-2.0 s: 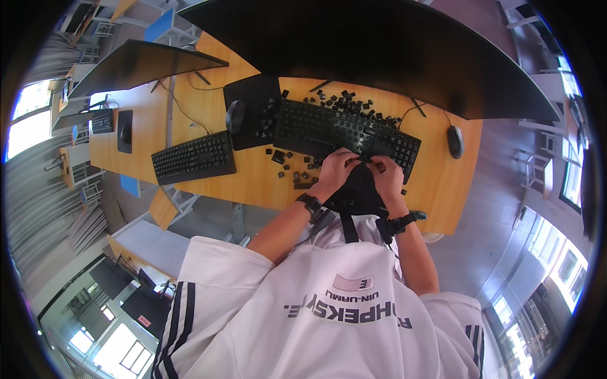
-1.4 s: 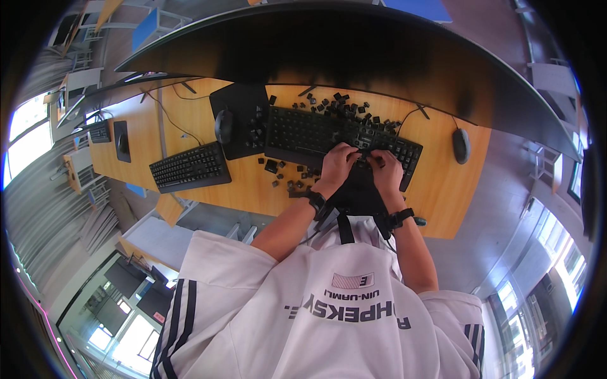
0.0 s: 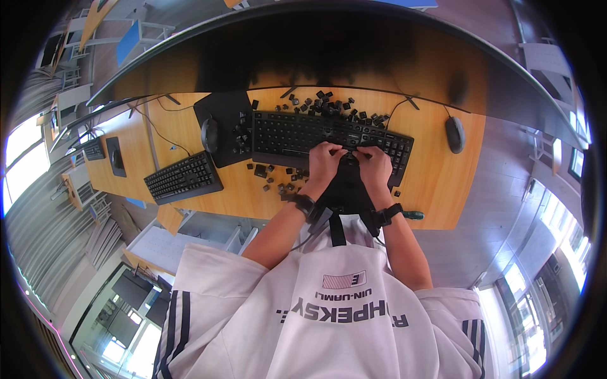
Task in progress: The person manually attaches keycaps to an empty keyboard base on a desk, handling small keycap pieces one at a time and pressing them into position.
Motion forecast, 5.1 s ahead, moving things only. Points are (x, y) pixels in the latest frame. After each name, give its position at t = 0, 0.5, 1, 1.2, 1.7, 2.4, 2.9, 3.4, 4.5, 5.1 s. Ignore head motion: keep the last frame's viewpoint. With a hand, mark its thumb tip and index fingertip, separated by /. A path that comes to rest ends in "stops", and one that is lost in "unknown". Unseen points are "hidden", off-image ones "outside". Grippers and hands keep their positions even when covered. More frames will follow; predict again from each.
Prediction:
black keycap: hidden hidden hidden (354, 186) (338, 211) (353, 239) (349, 245) (344, 242) (329, 220) (350, 197)
left hand: (345, 149)/(339, 147) (346, 146)/(338, 153) (325, 180)/(319, 182) (320, 196)/(315, 197) (334, 215)/(334, 205) (346, 238)/(350, 234) (345, 246)/(346, 243) (341, 245)/(341, 239) (321, 219)/(327, 215) (344, 199)/(349, 192)
right hand: (357, 151)/(362, 148) (357, 149)/(362, 147) (366, 180)/(370, 176) (351, 187)/(355, 176) (347, 213)/(337, 203) (354, 245)/(356, 235) (348, 251)/(352, 240) (344, 247)/(348, 237) (329, 226)/(332, 215) (354, 203)/(354, 192)

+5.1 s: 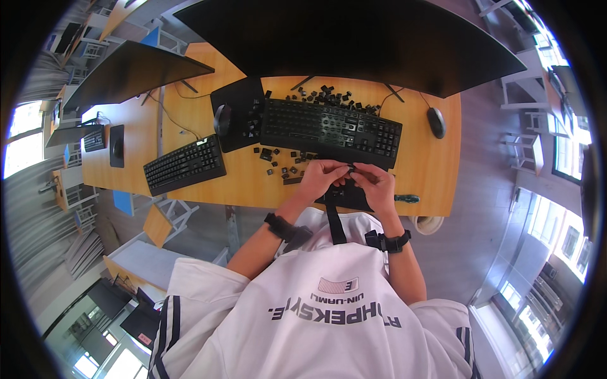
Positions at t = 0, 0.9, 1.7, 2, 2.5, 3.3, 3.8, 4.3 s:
black keycap: (351, 168) (368, 136) (369, 137) hidden hidden hidden hidden hidden
wide black keycap: hidden hidden hidden hidden (353, 189) (342, 192) (349, 220) (333, 216)
left hand: (346, 168)/(349, 165) (366, 136)/(364, 137) (367, 138)/(362, 139) (336, 163)/(334, 162) (317, 188)/(315, 186) (335, 189)/(343, 187) (344, 217)/(348, 211) (330, 208)/(331, 197)
right hand: (355, 172)/(355, 163) (374, 137)/(374, 135) (377, 137)/(379, 137) (372, 158)/(373, 157) (346, 190)/(350, 180) (344, 200)/(345, 191) (355, 227)/(353, 214) (336, 227)/(337, 206)

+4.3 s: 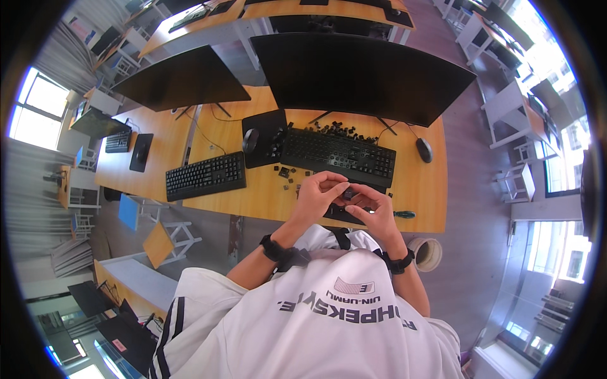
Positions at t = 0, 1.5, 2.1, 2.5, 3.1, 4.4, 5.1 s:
left hand: (347, 183)/(347, 179) (341, 191)/(344, 186) (345, 194)/(346, 192) (347, 199)/(348, 192) (346, 200)/(344, 193) (344, 199)/(345, 189) (352, 195)/(353, 191)
right hand: (350, 204)/(351, 186) (354, 193)/(350, 188) (359, 190)/(351, 187) (359, 186)/(351, 188) (360, 184)/(351, 191) (356, 201)/(353, 187) (355, 188)/(356, 183)

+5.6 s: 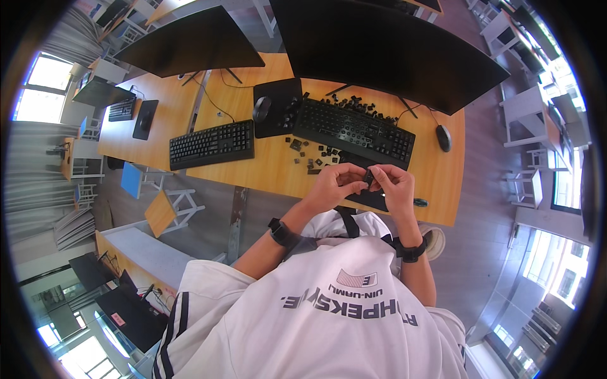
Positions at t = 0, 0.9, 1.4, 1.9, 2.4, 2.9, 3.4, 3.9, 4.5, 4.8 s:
wide black keycap: (368, 176) (362, 177) (361, 174) (351, 167) (342, 171) (357, 158) (371, 146) (369, 142) stops
left hand: (363, 184)/(364, 174) (359, 189)/(362, 168) (359, 185)/(361, 167) (343, 166)/(345, 164) (334, 172)/(335, 171) (351, 155)/(351, 155) (368, 142)/(367, 143) stops
right hand: (374, 166)/(370, 167) (371, 175)/(367, 170) (368, 175)/(366, 168) (357, 162)/(351, 159) (348, 165)/(344, 164) (363, 153)/(360, 153) (378, 145)/(376, 142) (372, 145)/(374, 141) (375, 142)/(376, 140) (376, 142)/(377, 140)

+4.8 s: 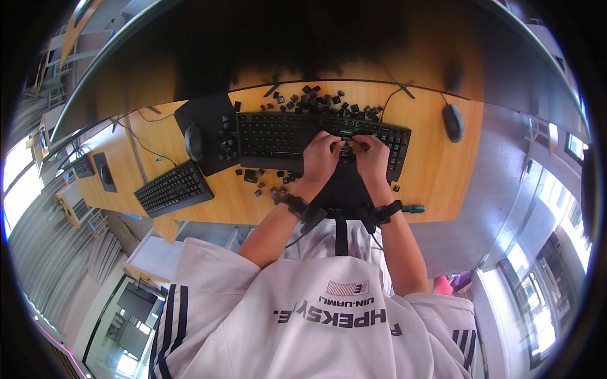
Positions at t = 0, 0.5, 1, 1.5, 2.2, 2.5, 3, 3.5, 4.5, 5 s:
long black keycap: hidden hidden hidden (341, 197) (351, 191) (353, 191) (331, 265) (319, 273) (328, 273) (341, 264)
left hand: (342, 141)/(339, 139) (345, 138)/(340, 143) (303, 168)/(297, 169) (312, 209)/(310, 203) (318, 199)/(314, 191) (315, 202)/(313, 196) (314, 259)/(327, 259) (305, 274)/(318, 270) (313, 274)/(316, 266) (326, 268)/(328, 258)
right hand: (354, 142)/(356, 137) (355, 136)/(360, 134) (388, 170)/(391, 168) (340, 203)/(346, 189) (344, 191)/(349, 186) (349, 189)/(352, 186) (333, 273)/(336, 271) (328, 280)/(331, 274) (340, 278)/(342, 272) (352, 268)/(356, 259)

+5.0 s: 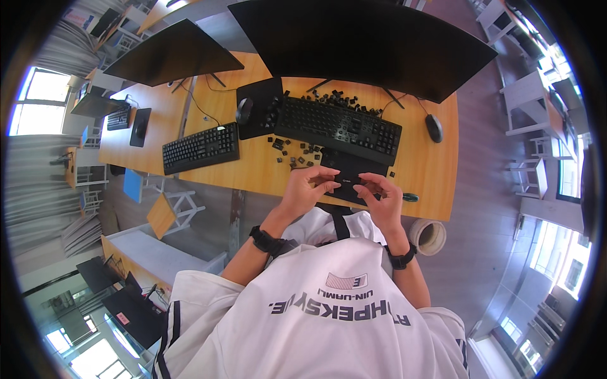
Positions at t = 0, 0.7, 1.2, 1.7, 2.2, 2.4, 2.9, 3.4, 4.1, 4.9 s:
long black keycap: (347, 180) (349, 152) (350, 145) (349, 144) (349, 147) (349, 147) (350, 147) (356, 146) (345, 138) hidden
black keycap: hidden hidden hidden hidden hidden hidden hidden hidden (351, 190) (340, 175)
left hand: (333, 183)/(336, 172) (343, 149)/(341, 146) (343, 142)/(341, 139) (344, 140)/(341, 138) (345, 141)/(339, 141) (344, 141)/(337, 142) (343, 141)/(337, 140) (349, 141)/(343, 135) (322, 180)/(319, 177) (333, 168)/(338, 184)
right hand: (356, 187)/(360, 177) (356, 154)/(359, 150) (357, 145)/(360, 143) (358, 143)/(360, 143) (357, 144)/(359, 145) (357, 144)/(360, 146) (358, 142)/(364, 144) (365, 146)/(368, 147) (348, 193)/(351, 184) (342, 184)/(338, 176)

